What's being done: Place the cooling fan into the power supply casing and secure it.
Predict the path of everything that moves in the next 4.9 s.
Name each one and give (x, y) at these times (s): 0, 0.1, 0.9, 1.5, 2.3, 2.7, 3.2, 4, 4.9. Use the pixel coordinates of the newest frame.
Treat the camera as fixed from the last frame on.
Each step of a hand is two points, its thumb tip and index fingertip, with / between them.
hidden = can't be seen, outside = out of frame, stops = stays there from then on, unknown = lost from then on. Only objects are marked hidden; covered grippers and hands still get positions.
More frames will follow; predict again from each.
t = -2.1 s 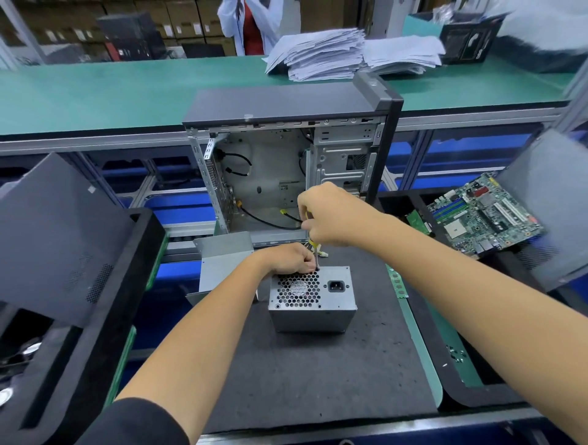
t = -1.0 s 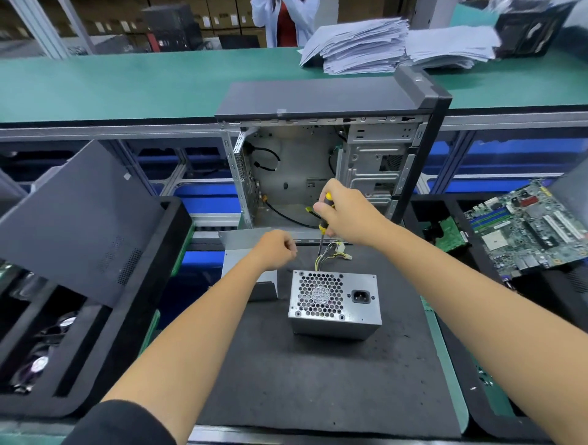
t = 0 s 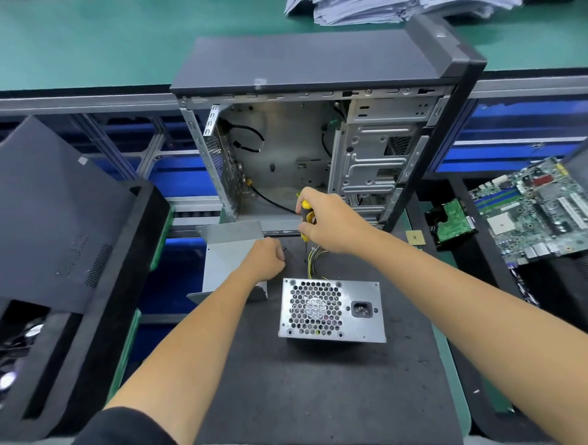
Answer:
yellow and black screwdriver: (306, 227) (304, 224) (292, 215) (280, 275) (284, 312) (284, 321) (288, 333) (282, 344) (285, 339)
left hand: (274, 259)/(280, 261) (275, 255)/(281, 254) (281, 258)/(282, 256) (290, 306)/(288, 301) (295, 337)/(296, 332) (291, 337)/(280, 322) (288, 330)/(274, 346) (285, 329)/(281, 327) (286, 324)/(284, 323)
right hand: (301, 221)/(299, 211) (297, 218)/(296, 209) (286, 198)/(291, 184) (267, 275)/(266, 261) (273, 318)/(272, 304) (270, 335)/(281, 321) (285, 311)/(293, 305) (279, 331)/(276, 316) (289, 322)/(289, 320)

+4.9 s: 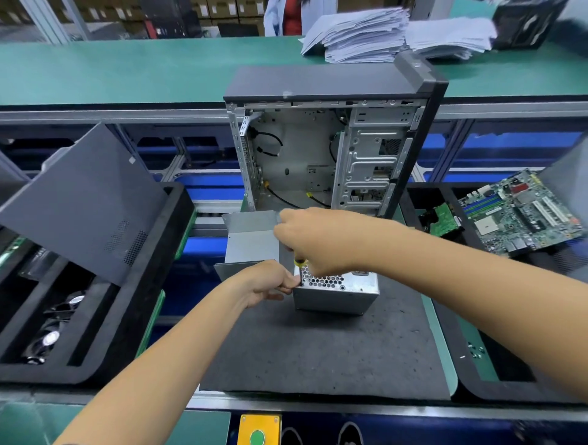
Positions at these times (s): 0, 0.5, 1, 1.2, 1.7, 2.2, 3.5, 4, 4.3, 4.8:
yellow and black screwdriver: (300, 262) (301, 271) (303, 267) (303, 273) (303, 276) hidden (301, 231) (314, 198) (318, 203) (312, 208)
left hand: (297, 282)/(296, 280) (295, 286)/(297, 279) (296, 283)/(297, 279) (298, 282)/(296, 278) (294, 284)/(298, 279) (301, 293)/(288, 288) (308, 287)/(288, 287) (292, 235)/(292, 239) (290, 232)/(290, 233) (294, 230)/(291, 234)
right hand: (303, 251)/(303, 247) (297, 255)/(298, 252) (302, 250)/(302, 249) (290, 249)/(301, 239) (275, 243)/(300, 243) (284, 244)/(315, 246) (290, 229)/(303, 224) (309, 185)/(317, 189) (313, 193)/(321, 196) (305, 203)/(315, 205)

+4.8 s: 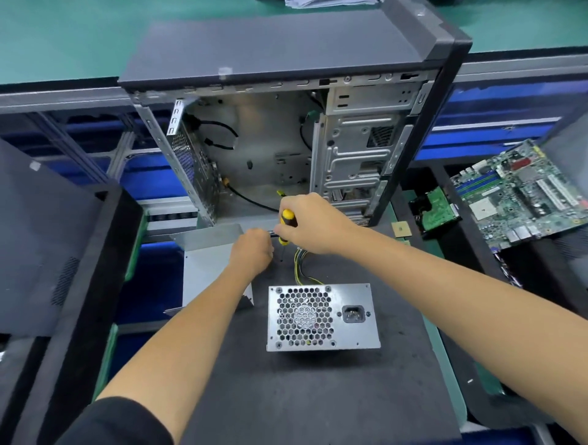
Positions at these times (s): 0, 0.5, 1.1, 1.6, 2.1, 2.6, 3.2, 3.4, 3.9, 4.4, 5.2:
yellow and black screwdriver: (286, 229) (285, 196) (310, 241) (338, 254) (340, 309) (346, 338) (342, 377) (342, 360) (336, 363) (339, 348) (344, 367)
left hand: (267, 242)/(263, 248) (268, 236)/(272, 238) (295, 281)/(292, 284) (311, 293)/(307, 295) (335, 334)/(328, 336) (345, 351)/(334, 342) (335, 347)/(335, 339) (336, 347)/(339, 342) (336, 345)/(336, 336) (335, 344)/(338, 340) (334, 341)/(331, 335)
right hand: (276, 223)/(288, 224) (270, 166)/(287, 174) (294, 207)/(315, 216) (323, 219)/(344, 229) (316, 300)/(332, 291) (327, 342)/(335, 336) (323, 348)/(337, 340) (337, 331)/(330, 328) (332, 325)/(327, 324) (340, 312)/(350, 324) (335, 318)/(351, 328)

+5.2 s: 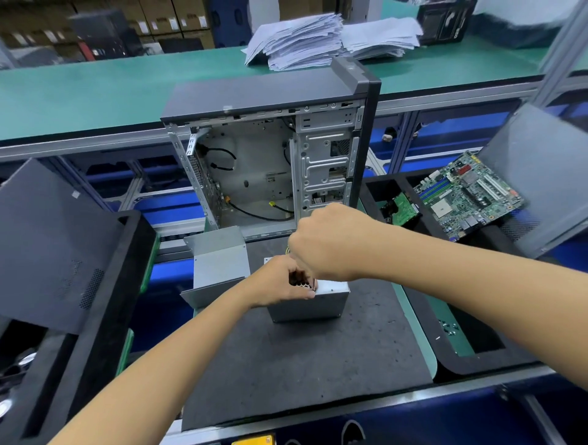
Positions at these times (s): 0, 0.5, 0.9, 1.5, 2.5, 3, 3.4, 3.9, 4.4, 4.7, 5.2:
yellow and black screwdriver: (311, 278) (305, 269) (309, 270) (315, 281) (315, 277) (313, 271) (312, 273) (308, 269) (297, 246) (320, 215) (314, 247)
left hand: (313, 292)/(311, 288) (314, 291)/(313, 285) (313, 292)/(312, 287) (314, 294)/(317, 284) (310, 290)/(313, 289) (311, 288)/(313, 287) (311, 288)/(313, 284) (310, 288)/(321, 276) (306, 275)/(311, 266) (305, 266)/(296, 253) (303, 269)/(289, 266)
right hand: (303, 247)/(313, 251) (300, 248)/(307, 249) (311, 254)/(297, 248) (310, 253)/(305, 244) (314, 252)/(306, 253) (322, 257)/(306, 252) (293, 245)/(311, 244) (309, 253)/(309, 249) (275, 239)/(302, 234) (299, 223)/(308, 220) (313, 273)/(323, 254)

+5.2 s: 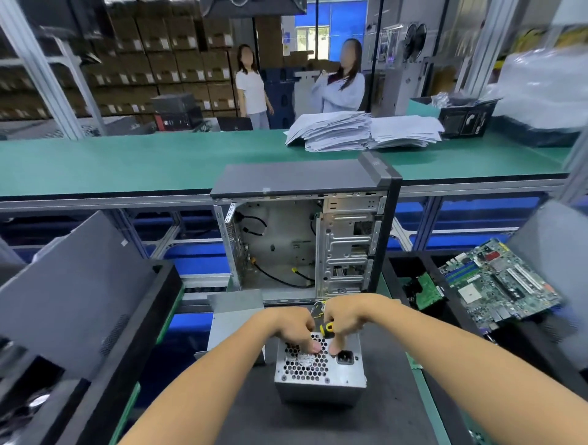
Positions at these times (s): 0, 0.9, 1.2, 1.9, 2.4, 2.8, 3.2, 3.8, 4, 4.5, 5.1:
yellow and black screwdriver: (331, 327) (350, 368) (370, 319) (368, 353) (367, 346) stops
silver power supply unit with cables: (321, 365) (326, 393) (324, 390) stops
left hand: (319, 346)/(305, 341) (326, 438)/(310, 405) (335, 336)/(320, 340) (346, 319)/(327, 332) (333, 322)/(330, 332) (331, 322)/(322, 335) stops
right hand: (329, 353)/(340, 333) (359, 392)/(367, 381) (350, 316)/(353, 316) (353, 325)/(352, 331) (375, 394)/(368, 384) (368, 406)/(371, 399) (361, 410)/(368, 403) (359, 411)/(366, 408) stops

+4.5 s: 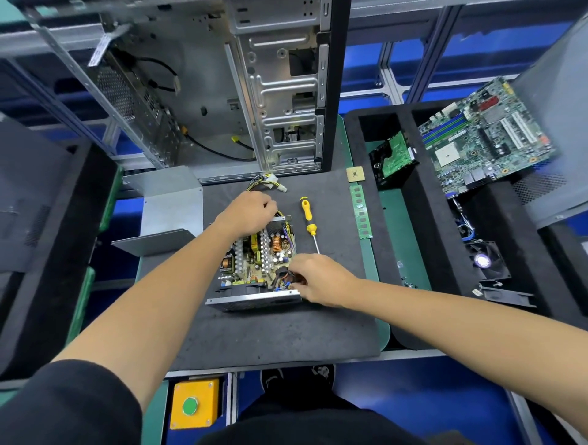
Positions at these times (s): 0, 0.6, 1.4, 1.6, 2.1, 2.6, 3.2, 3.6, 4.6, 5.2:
yellow and black screwdriver: (310, 223) (310, 223) (310, 223) (310, 223) (310, 223) (310, 223) (310, 223) (310, 223) (310, 223) (322, 220)
silver power supply unit with cables: (255, 263) (255, 264) (255, 263) (255, 264) (255, 263) (255, 263) (255, 263) (255, 263) (295, 269) (295, 266)
left hand: (270, 201)/(257, 213) (267, 201)/(255, 213) (266, 201)/(255, 213) (266, 202)/(256, 214) (266, 201)/(256, 215) (265, 202)/(256, 216) (227, 187)/(229, 196) (224, 197)/(215, 200) (282, 226)/(271, 228) (223, 197)/(212, 207)
right hand: (292, 281)/(300, 279) (294, 282)/(301, 281) (294, 282)/(305, 280) (292, 283)/(297, 278) (293, 281)/(303, 281) (292, 282)/(301, 281) (302, 187)/(294, 196) (264, 209)/(270, 213) (282, 202)/(303, 212) (319, 204)/(326, 194)

